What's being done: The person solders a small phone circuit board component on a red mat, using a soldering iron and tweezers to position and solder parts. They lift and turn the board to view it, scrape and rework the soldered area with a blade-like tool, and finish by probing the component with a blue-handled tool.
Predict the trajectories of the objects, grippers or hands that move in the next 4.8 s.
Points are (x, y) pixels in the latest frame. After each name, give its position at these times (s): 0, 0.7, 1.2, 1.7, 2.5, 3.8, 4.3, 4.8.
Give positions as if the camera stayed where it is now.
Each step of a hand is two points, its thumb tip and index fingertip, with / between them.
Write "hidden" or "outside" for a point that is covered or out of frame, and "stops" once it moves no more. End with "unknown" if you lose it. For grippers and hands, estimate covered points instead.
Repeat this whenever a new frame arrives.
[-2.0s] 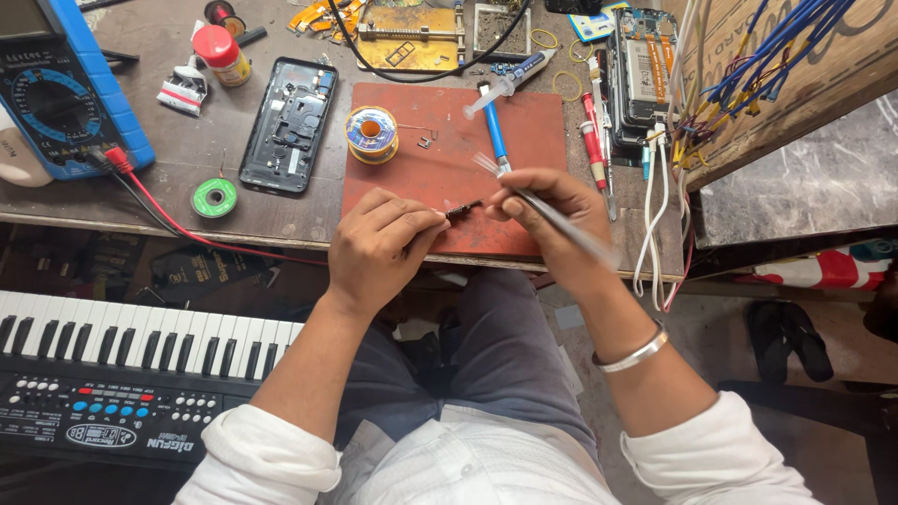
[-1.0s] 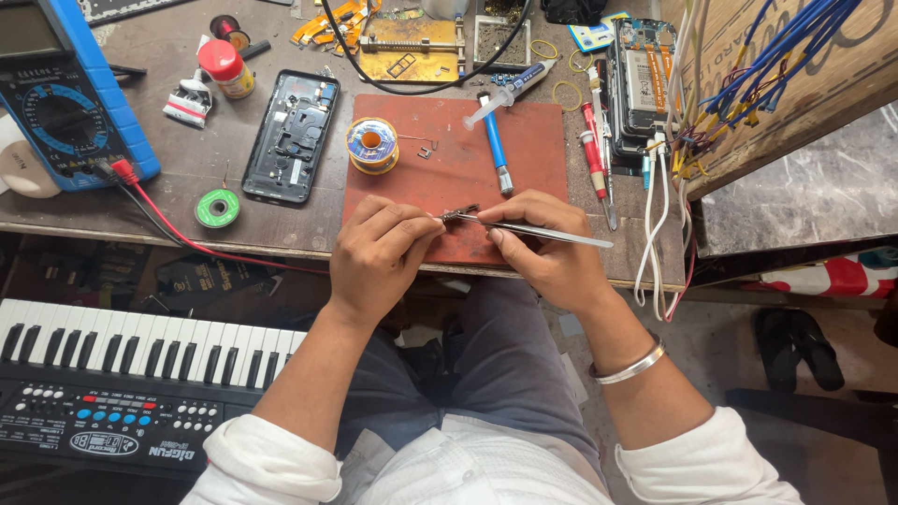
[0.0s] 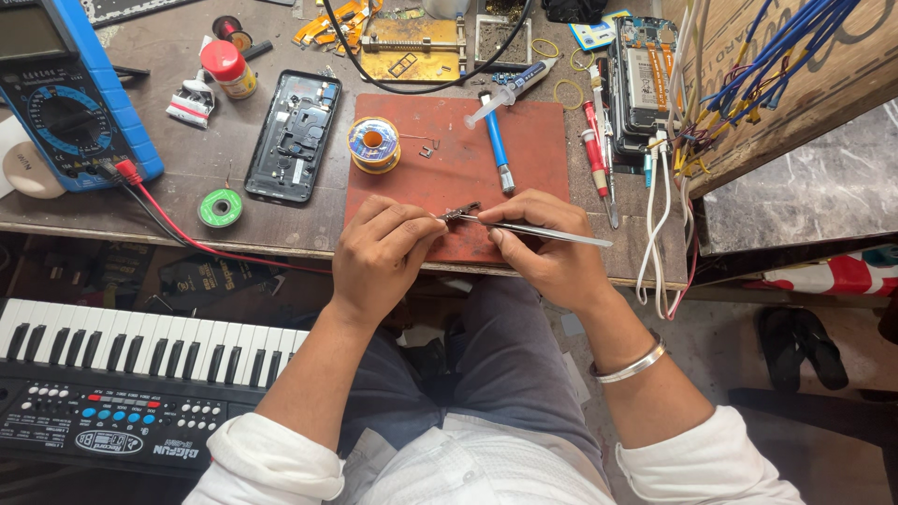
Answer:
small black circuit board: (459, 213) (459, 214) (460, 213) (459, 215) (443, 214) (435, 215) stops
metal tweezers: (540, 231) (539, 232) (541, 233) (537, 236) (510, 263) (529, 208) (549, 213) (545, 212)
left hand: (436, 229)/(436, 225) (437, 230)/(437, 224) (437, 229)/(437, 225) (437, 231)/(437, 226) (426, 237)/(430, 230) (423, 223)/(421, 216) stops
right hand: (496, 233)/(487, 217) (495, 234)/(486, 218) (497, 234)/(488, 218) (495, 236)/(486, 219) (471, 244)/(461, 229) (506, 201)/(487, 194) (543, 181)/(499, 182) (545, 183)/(496, 196)

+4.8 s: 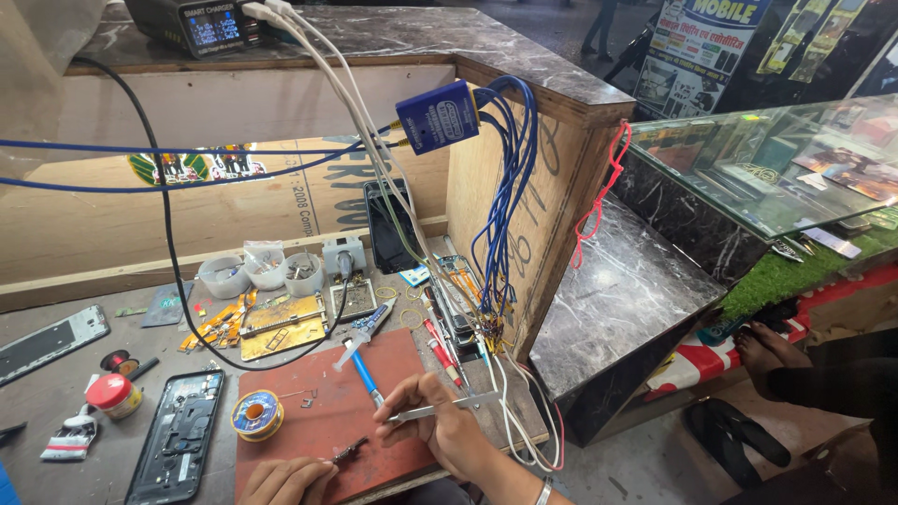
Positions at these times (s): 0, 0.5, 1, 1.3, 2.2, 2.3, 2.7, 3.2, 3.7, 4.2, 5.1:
metal tweezers: (442, 407) (454, 408) (454, 412) (440, 427) (380, 457) stops
left hand: (341, 456)/(331, 452) (339, 460)/(330, 454) (342, 452)/(331, 449) (344, 445)/(329, 443) (350, 451)/(341, 444) (349, 451)/(343, 446) (346, 458)/(349, 444) (347, 459)/(362, 435) (354, 461)/(366, 438) stops
right hand: (432, 382)/(396, 409) (422, 383)/(391, 404) (433, 384)/(393, 427) (385, 422)/(383, 427) (349, 458)/(360, 447) (354, 451)/(361, 444) (350, 456)/(366, 448) stops

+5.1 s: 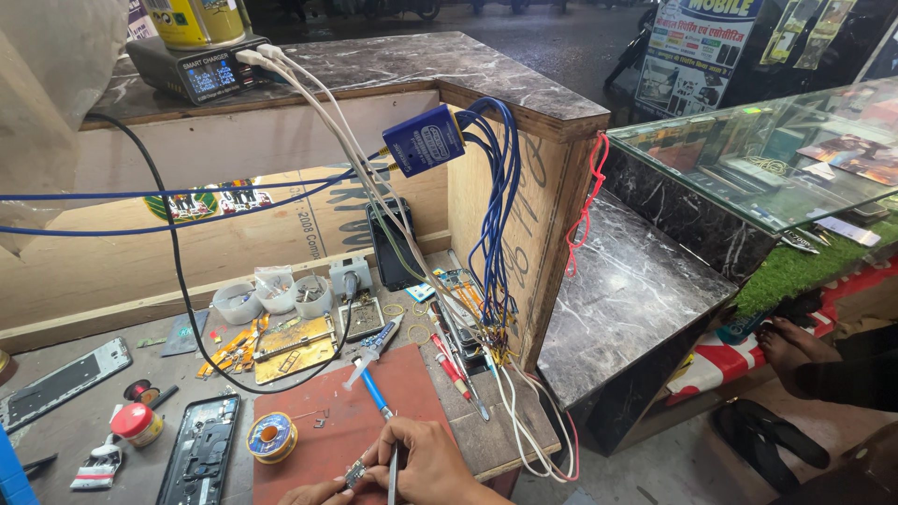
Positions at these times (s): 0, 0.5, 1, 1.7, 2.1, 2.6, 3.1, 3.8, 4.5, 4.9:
small black circuit board: (354, 474) (349, 479) (347, 481) (347, 481) (347, 483) (348, 474) (349, 474) (365, 469) (378, 448) (366, 458)
metal tweezers: (393, 473) (391, 475) (390, 475) (391, 480) (391, 480) (406, 471) (417, 484) outside outside outside
left hand: (375, 478)/(386, 455) (370, 477)/(381, 451) (363, 481)/(368, 458) (361, 474)/(357, 466) (359, 477)/(355, 468) (350, 468)/(345, 457) (335, 484)/(341, 467) (353, 474)/(338, 468) (374, 495)/(363, 455) (345, 490)/(350, 466)
right hand: (369, 473)/(389, 463) (363, 471)/(389, 462) (361, 475)/(392, 464) (360, 472)/(393, 466) (361, 476)/(395, 466) (370, 456)/(401, 456) (379, 448)/(407, 448) (392, 474)/(421, 460) (382, 495)/(413, 474) (379, 501)/(408, 476)

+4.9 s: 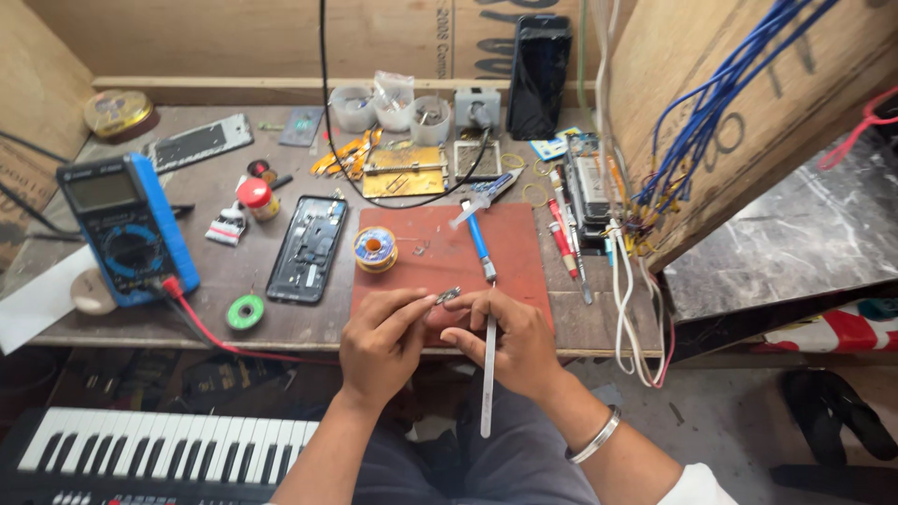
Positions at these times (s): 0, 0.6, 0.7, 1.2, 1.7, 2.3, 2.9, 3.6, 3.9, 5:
metal tweezers: (490, 365) (534, 341) (540, 340) (566, 328) (531, 331) (528, 312) (516, 300) (506, 307) (507, 308) (504, 316)
right hand: (449, 334)/(479, 323) (503, 291)/(484, 298) (504, 286)/(488, 295) (541, 295)/(518, 294) (479, 316)/(476, 302) (480, 306)/(475, 295) (467, 295)/(475, 288) (459, 303)/(467, 297) (460, 305)/(466, 297) (458, 311)/(466, 301)

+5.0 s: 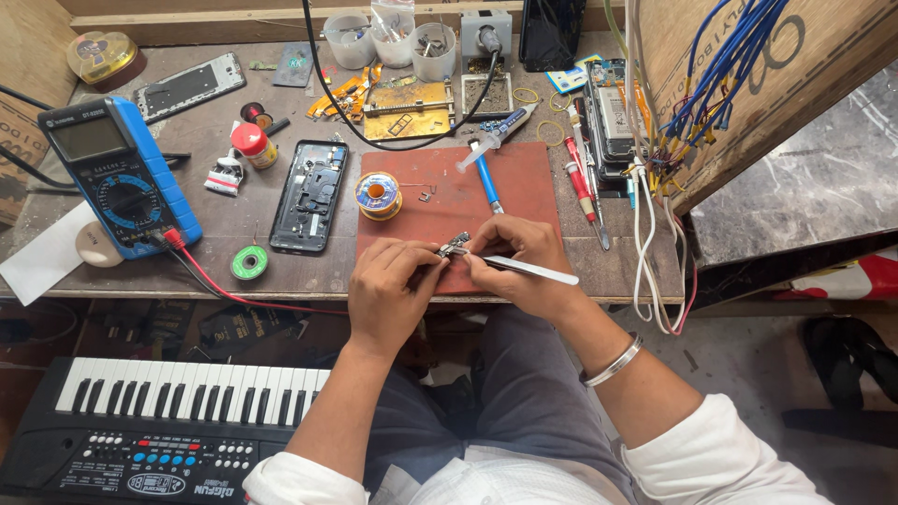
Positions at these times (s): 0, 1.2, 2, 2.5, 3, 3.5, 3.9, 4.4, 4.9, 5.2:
metal tweezers: (516, 265) (516, 265) (519, 260) (520, 258) (538, 252) (568, 235) (550, 243) (561, 246) (512, 237) (520, 229)
right hand: (469, 261)/(477, 251) (469, 260)/(476, 251) (472, 251)/(484, 245) (471, 254)/(479, 243) (494, 238)/(496, 229) (556, 203)/(526, 203) (532, 211)/(502, 217) (542, 206)/(508, 215) (483, 239)/(474, 219) (494, 236)/(480, 219)

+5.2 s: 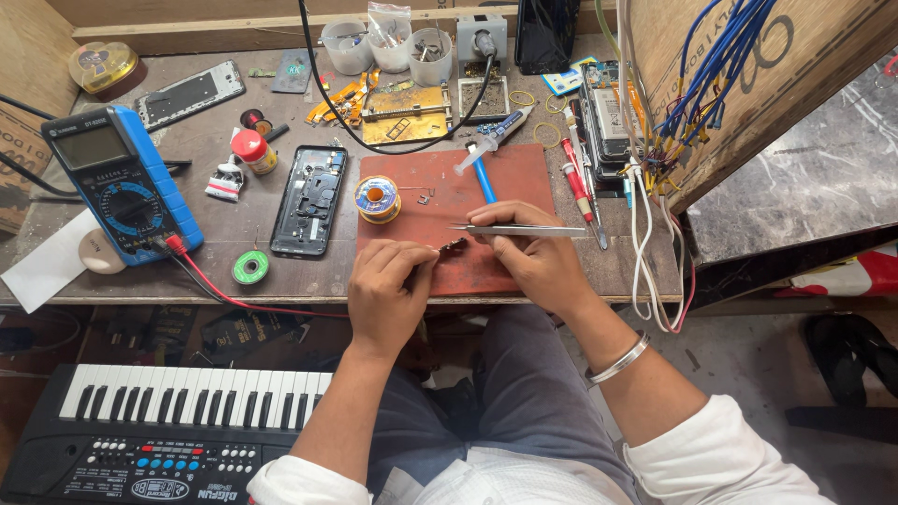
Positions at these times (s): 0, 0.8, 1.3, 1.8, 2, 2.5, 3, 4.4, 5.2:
metal tweezers: (519, 230) (501, 240) (491, 250) (501, 239) (519, 227) (541, 231) (504, 231) (494, 245) (511, 245)
right hand: (493, 238)/(479, 221) (482, 251)/(471, 238) (485, 260)/(468, 243) (484, 256)/(473, 243) (501, 248)/(494, 233) (510, 229)/(509, 226) (489, 243)/(475, 231) (483, 259)/(466, 242) (490, 263)/(477, 248)

